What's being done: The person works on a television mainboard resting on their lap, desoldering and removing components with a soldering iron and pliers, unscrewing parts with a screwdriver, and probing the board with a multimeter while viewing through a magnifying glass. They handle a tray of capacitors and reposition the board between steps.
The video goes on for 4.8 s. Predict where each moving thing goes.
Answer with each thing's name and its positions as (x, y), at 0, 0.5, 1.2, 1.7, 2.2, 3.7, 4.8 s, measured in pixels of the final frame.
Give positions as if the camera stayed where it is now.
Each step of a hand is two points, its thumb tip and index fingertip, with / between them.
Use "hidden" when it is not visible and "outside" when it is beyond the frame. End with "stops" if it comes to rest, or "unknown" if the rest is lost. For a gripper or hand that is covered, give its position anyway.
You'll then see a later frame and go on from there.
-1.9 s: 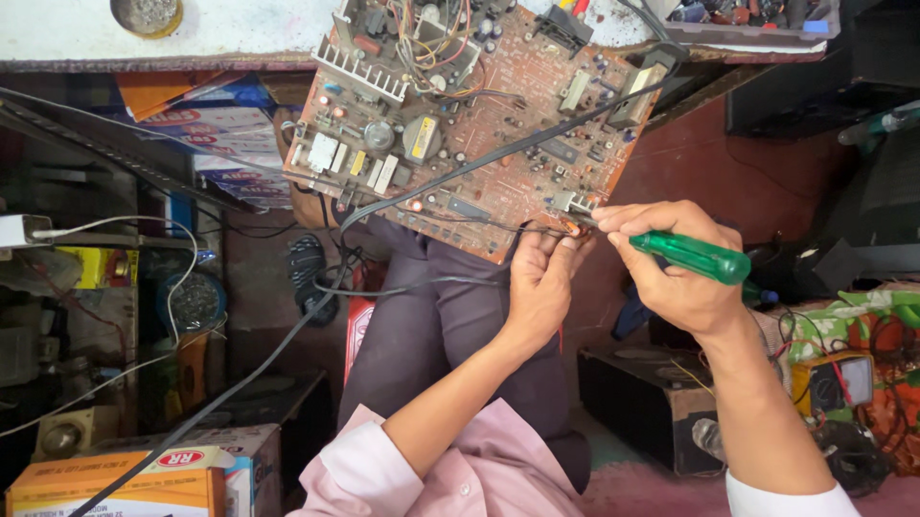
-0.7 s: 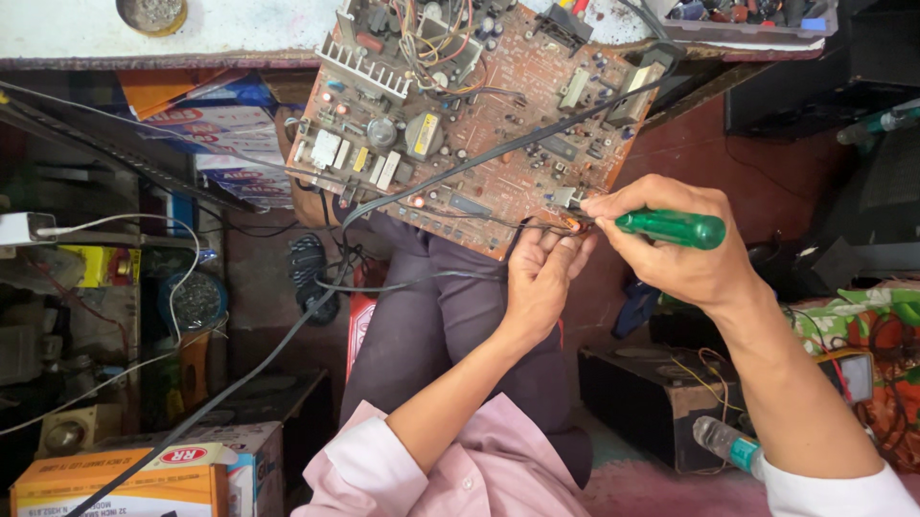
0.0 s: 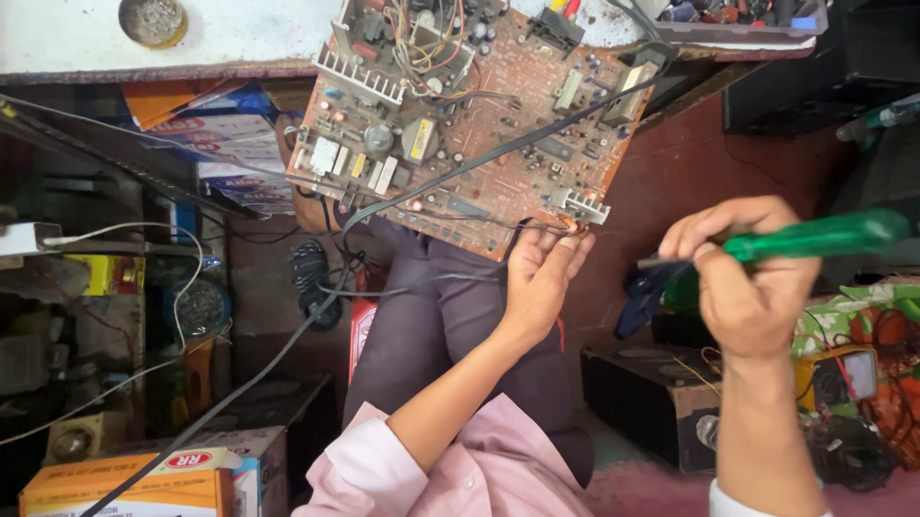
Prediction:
green-handled screwdriver: (769, 246) (609, 227) (600, 227) (598, 232) (602, 227) outside outside
left hand: (570, 240)/(568, 221) (560, 248)/(556, 219) (555, 249)/(548, 223) (554, 251)/(540, 222) (565, 250)/(549, 223) outside (360, 253)/(357, 246)
right hand: (690, 232)/(699, 225) (576, 212)/(596, 201) (569, 213)/(590, 202) (571, 215)/(589, 201) (586, 215)/(598, 207) outside (386, 252)/(379, 232)

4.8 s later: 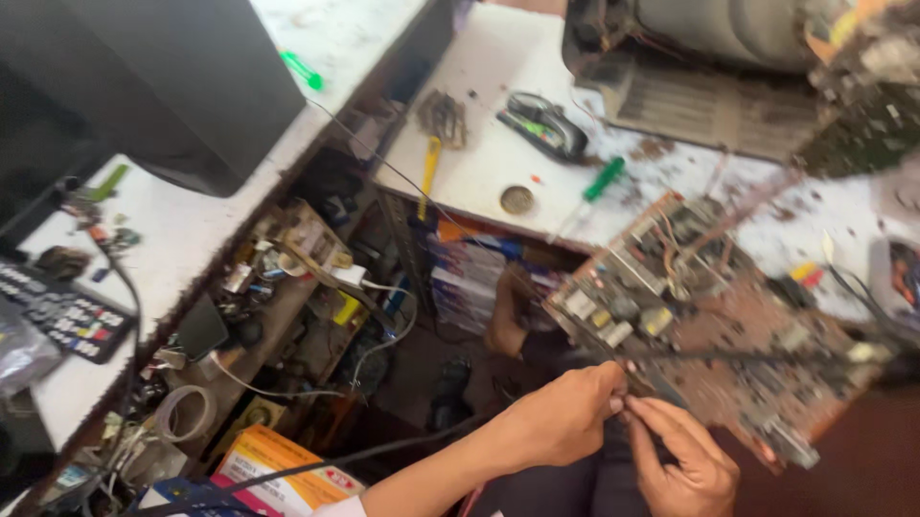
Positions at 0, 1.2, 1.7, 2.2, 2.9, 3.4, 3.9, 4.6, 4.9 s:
left hand: (613, 404)/(612, 398) (780, 479)/(798, 471) (771, 447)/(812, 431) (756, 429)/(793, 420) (751, 459)/(786, 437) (749, 454)/(781, 434) (746, 454)/(782, 435) (737, 450)/(790, 437) (745, 453)/(790, 439)
right hand: (628, 413)/(635, 396) (801, 509)/(822, 508) (775, 460)/(795, 463) (760, 440)/(782, 445) (762, 447)/(795, 450) stops

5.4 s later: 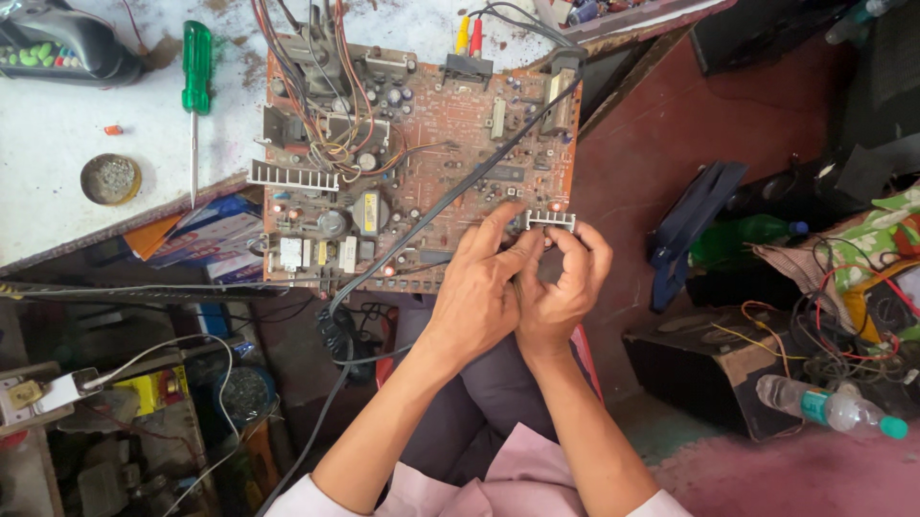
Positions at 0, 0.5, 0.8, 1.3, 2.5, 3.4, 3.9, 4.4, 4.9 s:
left hand: (515, 272)/(539, 232) (507, 269)/(532, 231) (542, 254)/(558, 219) (537, 236)/(557, 209) (520, 269)/(531, 240) stops
right hand: (533, 242)/(552, 230) (540, 238)/(555, 230) (542, 241)/(569, 233) (548, 249)/(550, 255) (533, 259)/(542, 258) stops

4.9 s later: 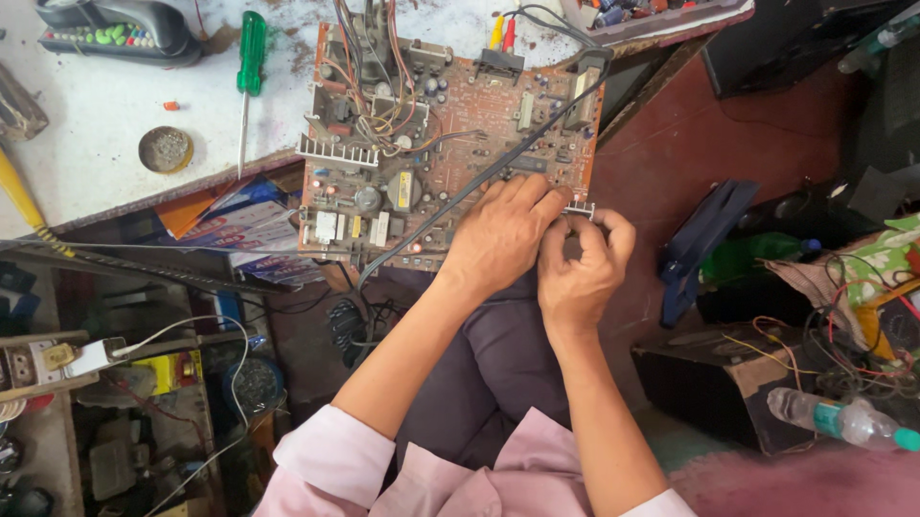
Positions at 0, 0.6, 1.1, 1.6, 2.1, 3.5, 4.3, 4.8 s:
green-handled screwdriver: (247, 93) (247, 93) (247, 93) (247, 93) hidden (274, 151) (525, 368) (483, 348)
left hand: (548, 225)/(562, 199) (551, 223)/(564, 197) (552, 224)/(562, 201) (552, 220)/(562, 204) (553, 229)/(576, 194) (280, 171)/(273, 147) (502, 418)/(502, 377) (467, 356)/(491, 351)
right hand: (558, 221)/(568, 218) (559, 221)/(570, 217) (563, 220)/(572, 215) (565, 222)/(578, 223) (577, 224)/(584, 220) (590, 213)/(589, 217) (551, 334)/(543, 322) (506, 362)/(492, 332)

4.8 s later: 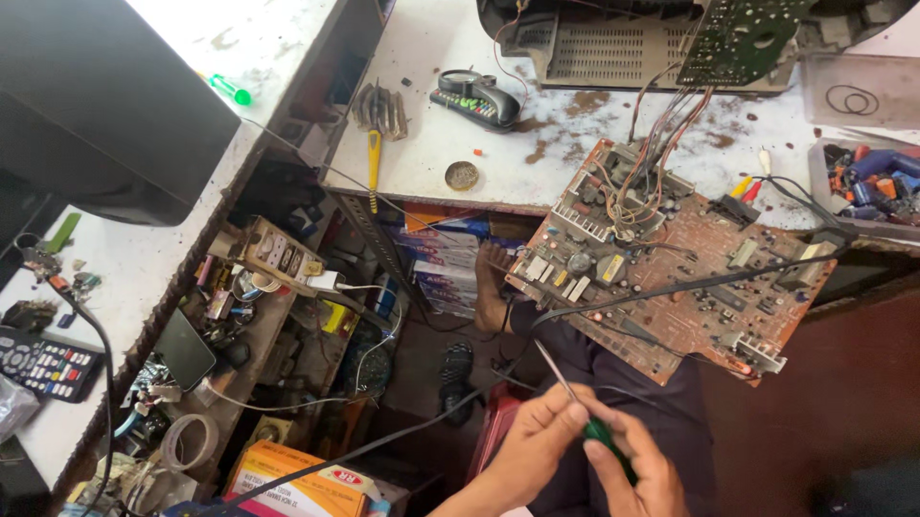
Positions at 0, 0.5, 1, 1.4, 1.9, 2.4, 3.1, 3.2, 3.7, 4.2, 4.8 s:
green-handled screwdriver: (588, 419) (529, 399) (595, 384) (540, 347) (562, 362) (546, 432) (614, 516) outside (650, 494) (678, 443) (660, 414)
left hand: (580, 409)/(600, 418) (517, 353)/(519, 375) (450, 331)/(497, 303) (481, 343)/(526, 322) (501, 363)/(546, 334) (531, 432)/(553, 401) (589, 511)/(624, 483) outside/(635, 491) (615, 465)/(641, 467) (695, 404)/(684, 401) (698, 387)/(695, 388)
right hand: (599, 451)/(597, 418) (548, 443)/(543, 420) (591, 408)/(607, 381) (579, 379)/(586, 342) (595, 394)/(602, 356) (551, 464)/(558, 433) outside/(617, 500) outside/(623, 498) (642, 510)/(667, 483) (659, 466)/(648, 444) (638, 425)/(637, 410)

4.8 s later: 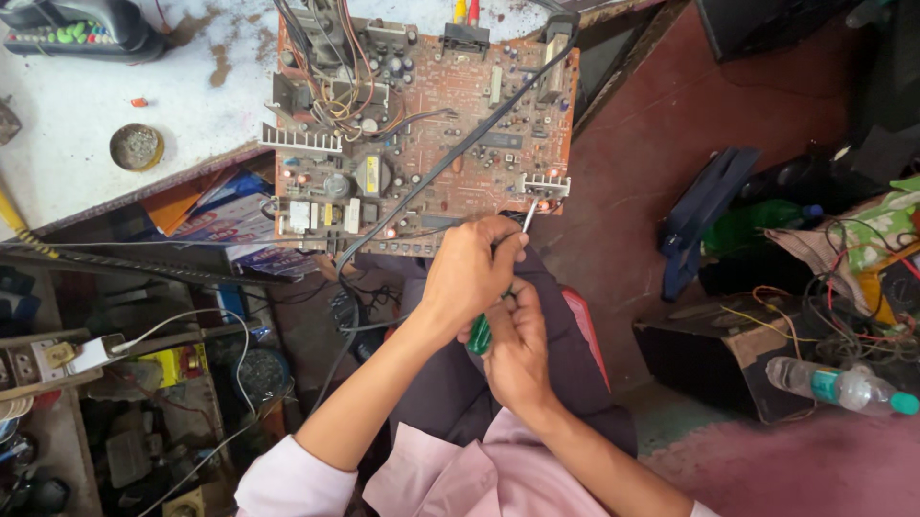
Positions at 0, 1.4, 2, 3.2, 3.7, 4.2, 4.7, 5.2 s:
green-handled screwdriver: (502, 280) (528, 280) (529, 279) (545, 253) stops
left hand: (520, 236)/(520, 237) (527, 198)/(555, 169) (526, 197)/(552, 170) (538, 185)/(563, 153) (536, 188)/(557, 157) stops
right hand: (493, 296)/(487, 283) (521, 291)/(517, 289) (548, 280)/(507, 300) (563, 260)/(533, 278) (565, 257)/(540, 265) (557, 257)/(532, 264) (570, 250)/(528, 272) (559, 253)/(534, 275)

